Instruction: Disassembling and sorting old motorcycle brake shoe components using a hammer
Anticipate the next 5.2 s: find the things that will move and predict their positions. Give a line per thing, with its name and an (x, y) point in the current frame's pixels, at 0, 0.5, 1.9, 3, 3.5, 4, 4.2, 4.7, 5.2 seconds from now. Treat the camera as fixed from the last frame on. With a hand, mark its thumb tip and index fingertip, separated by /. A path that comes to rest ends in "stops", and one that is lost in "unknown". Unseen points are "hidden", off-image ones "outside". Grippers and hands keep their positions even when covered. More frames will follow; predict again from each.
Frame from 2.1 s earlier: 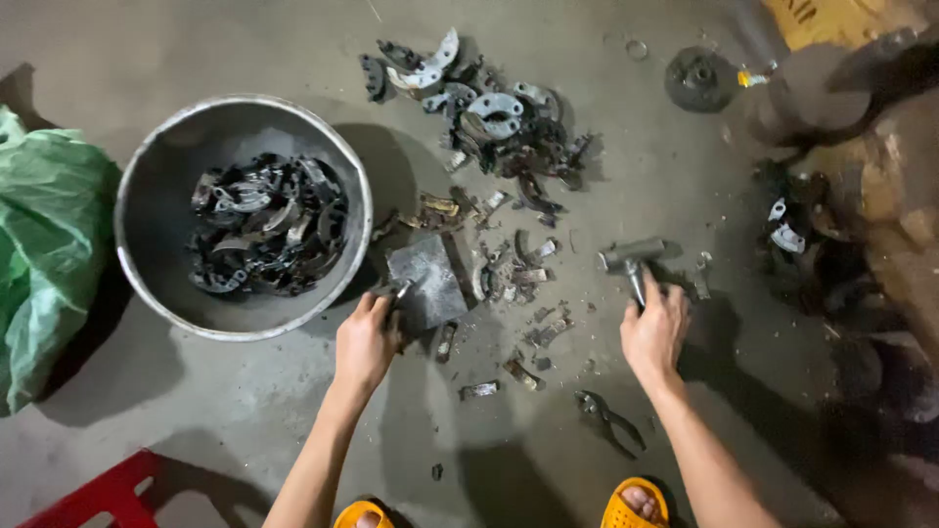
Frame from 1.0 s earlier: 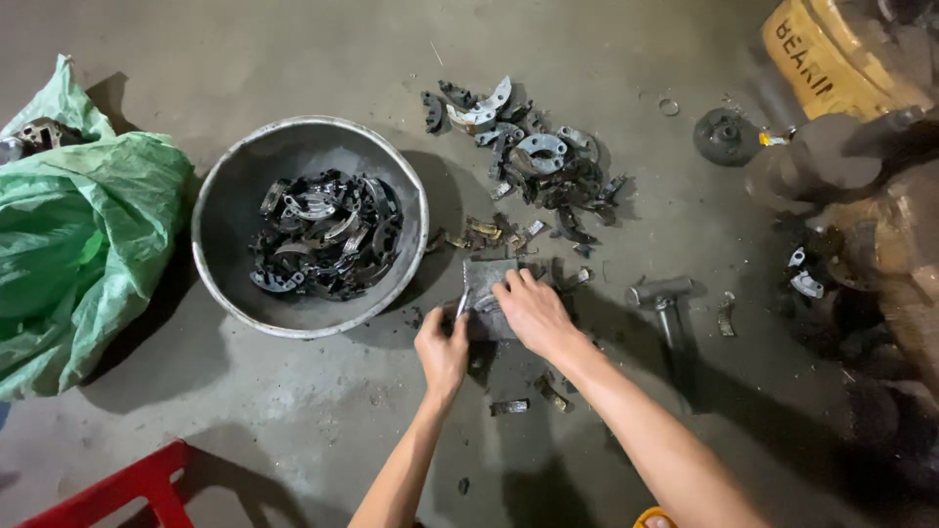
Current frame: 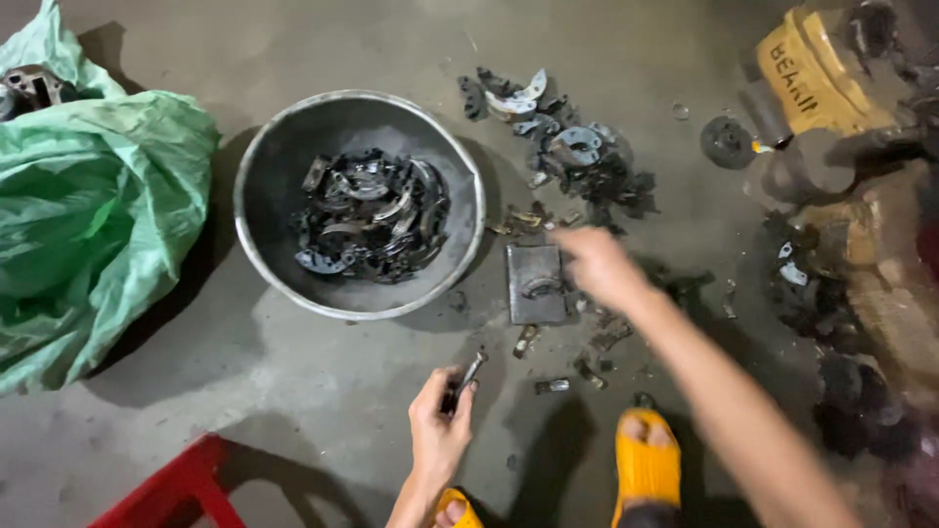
steel hammer: (682, 296) (682, 296) (608, 281) hidden hidden (604, 260) (591, 256) (572, 204) (532, 237)
steel chisel: (468, 375) (487, 182) (497, 288) (527, 311) (515, 293) (503, 276) (505, 277) (526, 286) hidden
left hand: (470, 390)/(466, 378) (496, 203)/(499, 182) (499, 298)/(502, 280) (520, 322)/(521, 303) (506, 318)/(508, 292) (502, 295)/(505, 276) (502, 301)/(504, 274) (524, 300)/(527, 300) (534, 317)/(533, 295)
right hand: (580, 262)/(548, 234) (740, 349)/(768, 345) (621, 319)/(615, 290) unknown

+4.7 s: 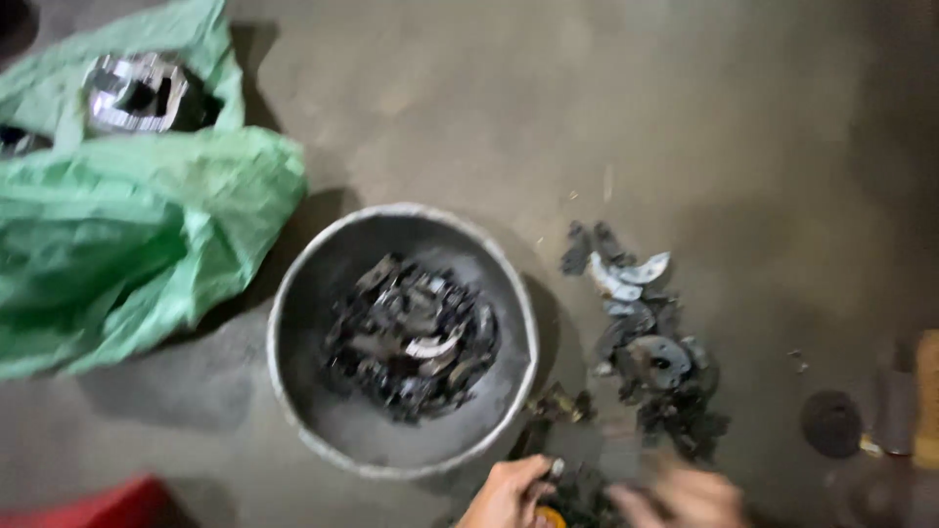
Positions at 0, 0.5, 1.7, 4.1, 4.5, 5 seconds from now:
steel hammer: (653, 472) (580, 480) (599, 457) hidden outside outside
steel chisel: (555, 469) hidden hidden hidden outside outside
curved grey brake shoe: (539, 486) (539, 486) (539, 486) (539, 486) (539, 486) (507, 457)
left hand: (545, 484)/(548, 486) (547, 519)/(557, 491) (525, 497)/(565, 470) (387, 522)/(382, 523) (415, 523)/(422, 512) (505, 484)/(513, 469)
right hand: (624, 493)/(628, 468) (614, 520)/(593, 482) (612, 497)/(608, 483) unknown

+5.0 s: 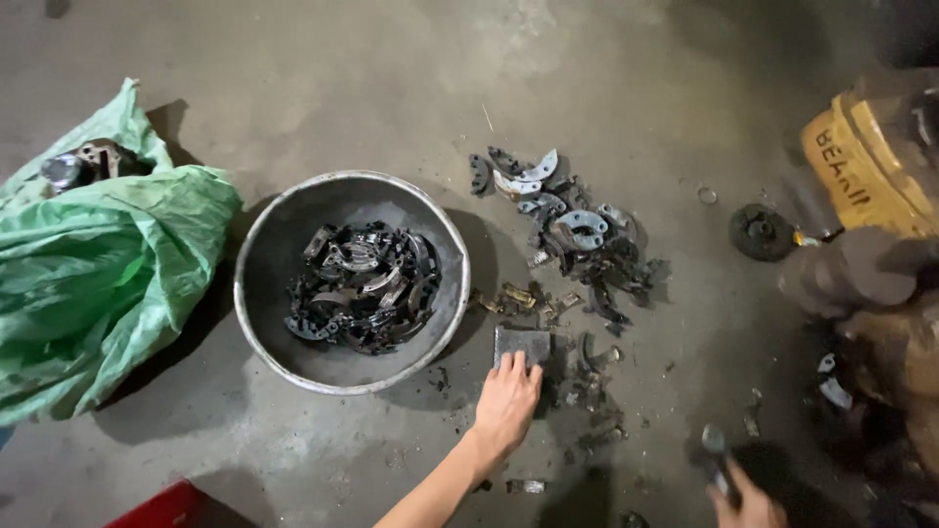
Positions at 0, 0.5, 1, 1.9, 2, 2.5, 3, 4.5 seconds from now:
steel hammer: (719, 463) (693, 393) (687, 399) (708, 393) (716, 396) (643, 361) (622, 355) (693, 323)
steel chisel: (462, 464) (446, 487) stops
curved grey brake shoe: (506, 349) (465, 329) (323, 214) hidden hidden hidden hidden hidden
dark brake shoe with holes: (480, 173) (480, 173) (480, 161) (528, 373) (526, 374) (521, 363) (518, 358) hidden
left hand: (525, 386)/(527, 371) (458, 344)/(458, 332) (467, 199)/(463, 193) (524, 357)/(516, 358) (518, 359)/(514, 346) (523, 374)/(512, 359) (521, 374)/(515, 353) (532, 243)/(522, 234)
right hand: (713, 497)/(726, 461) (723, 434)/(716, 411) (705, 429)/(705, 406) (716, 415)/(718, 405) (718, 417)/(722, 403) (632, 412)/(645, 368) (584, 380)/(589, 377) (699, 364)/(707, 372)

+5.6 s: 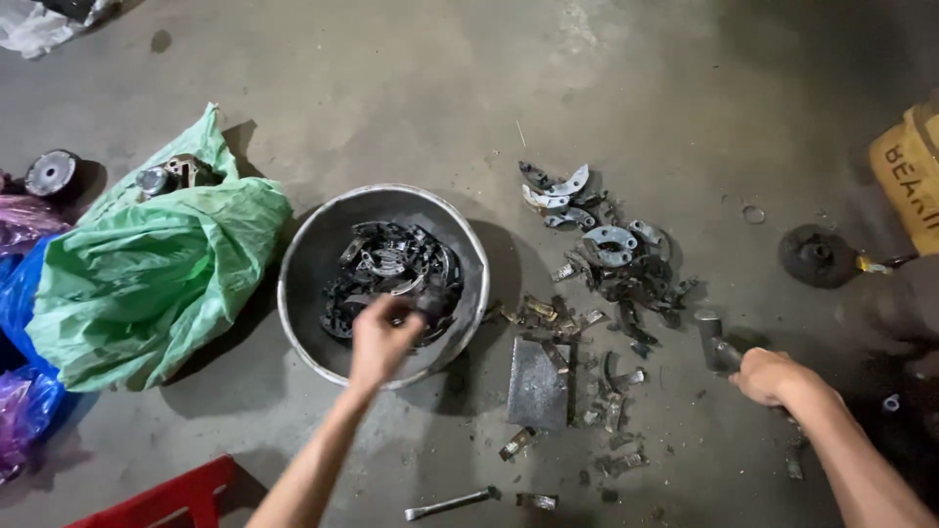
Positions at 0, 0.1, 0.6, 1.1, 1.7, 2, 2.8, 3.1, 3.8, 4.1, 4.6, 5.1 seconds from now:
steel hammer: (720, 349) (718, 349) (718, 347) (729, 346) (720, 342) (715, 340) (720, 340) (728, 346) (627, 334) (573, 369) (578, 350) (579, 329)
blackened brake shoe: (421, 308) (366, 287) (359, 300) hidden hidden hidden hidden hidden hidden hidden hidden hidden
dark brake shoe with worn lining: hidden hidden hidden hidden (575, 266) (580, 268) (571, 305) (527, 380) (536, 359) (531, 362) (533, 359) (539, 360)
left hand: (416, 323)/(417, 309) (369, 301)/(363, 289) (360, 327)/(349, 314) (381, 318)/(389, 291) (592, 289)/(578, 281) (589, 279)/(581, 280) (570, 302)/(567, 312) (526, 401)/(522, 387) (543, 375)/(531, 363) (544, 379)/(531, 379) stops
right hand: (738, 380)/(754, 389) (738, 379)/(751, 389) (733, 379)/(752, 386) (743, 381)/(764, 391) (734, 379)/(752, 385) (740, 378)/(752, 386) (739, 378)/(754, 386) (735, 388)/(751, 406) (624, 384)/(625, 377) (570, 398)/(589, 380) (567, 390)/(583, 393) (577, 374)/(588, 375)

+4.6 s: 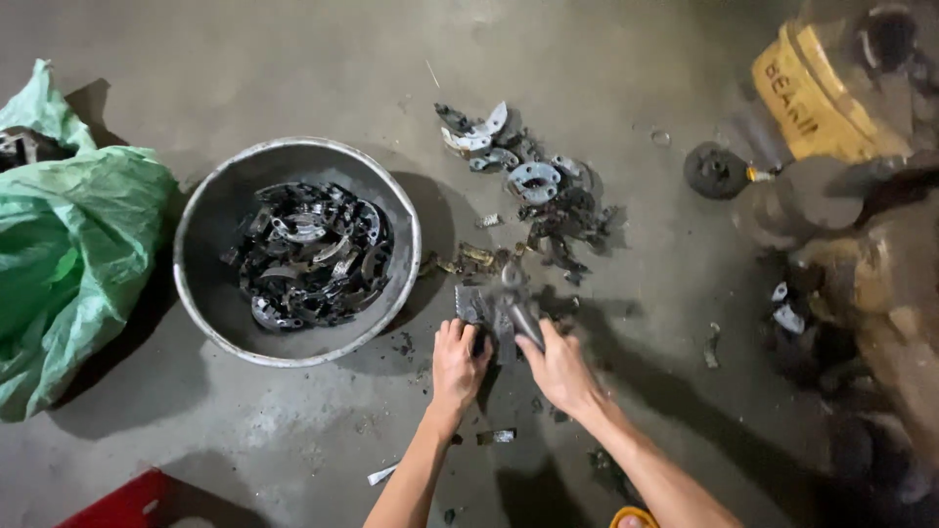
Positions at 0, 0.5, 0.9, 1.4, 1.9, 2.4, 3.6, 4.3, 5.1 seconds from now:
steel hammer: (518, 305) (516, 284) (619, 267) (676, 274) (669, 265) (665, 268) (663, 252) (655, 263) (651, 262)
dark brake shoe with worn lining: (475, 323) (481, 323) (473, 344) (307, 292) hidden hidden hidden hidden hidden
grimy brown-black brake shoe: hidden hidden hidden hidden hidden hidden (578, 251) (380, 314) hidden
left hand: (489, 339)/(479, 342) (490, 341)/(478, 341) (465, 360)/(464, 345) (332, 327)/(336, 289) (554, 291)/(569, 280) (534, 276)/(553, 261) (582, 274)/(579, 248) (383, 328)/(394, 315) (466, 290)/(468, 268)
right hand: (514, 346)/(529, 346) (521, 329)/(531, 328) (617, 310)/(614, 318) (668, 307)/(680, 319) (690, 303)/(701, 301) (689, 297)/(702, 304) (702, 288)/(692, 302) (676, 294)/(686, 296) (693, 285)/(686, 297)

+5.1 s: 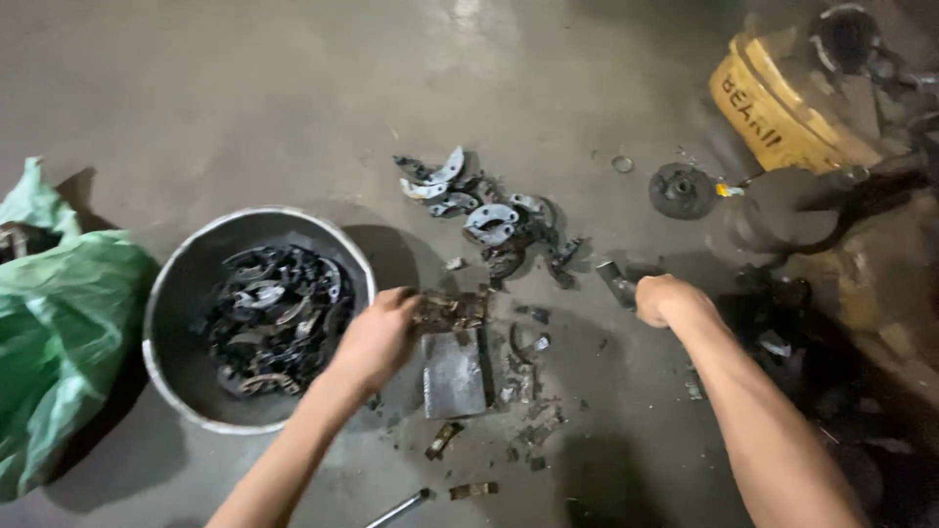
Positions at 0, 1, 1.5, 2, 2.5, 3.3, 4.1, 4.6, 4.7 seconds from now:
steel hammer: (619, 286) (637, 294) (623, 289) (617, 282) (627, 290) (620, 286) (621, 281) (625, 282) (629, 282)
black and silver brake shoe: hidden (243, 350) (224, 352) (204, 366) stops
dark brake shoe with silver side: (559, 265) (559, 265) (559, 265) (555, 266) (494, 329) (379, 250) (237, 273) stops
dark curved brake shoe: hidden hidden hidden hidden hidden hidden (513, 252) (512, 303) (498, 310)
left hand: (418, 330)/(421, 308) (240, 384)/(242, 334) (256, 360)/(230, 328) (559, 312)/(566, 304) (490, 339)/(491, 330) (396, 274)/(392, 256) (519, 276)/(512, 266) (496, 308)/(500, 305) (482, 318)/(486, 316)
right hand: (661, 309)/(658, 320) (662, 324)/(682, 330) (648, 321)/(665, 320) (662, 311)/(659, 318) (661, 314)/(666, 325) (652, 316)/(656, 321) (664, 303)/(660, 317) (665, 311)/(662, 325) (661, 315)/(665, 325)

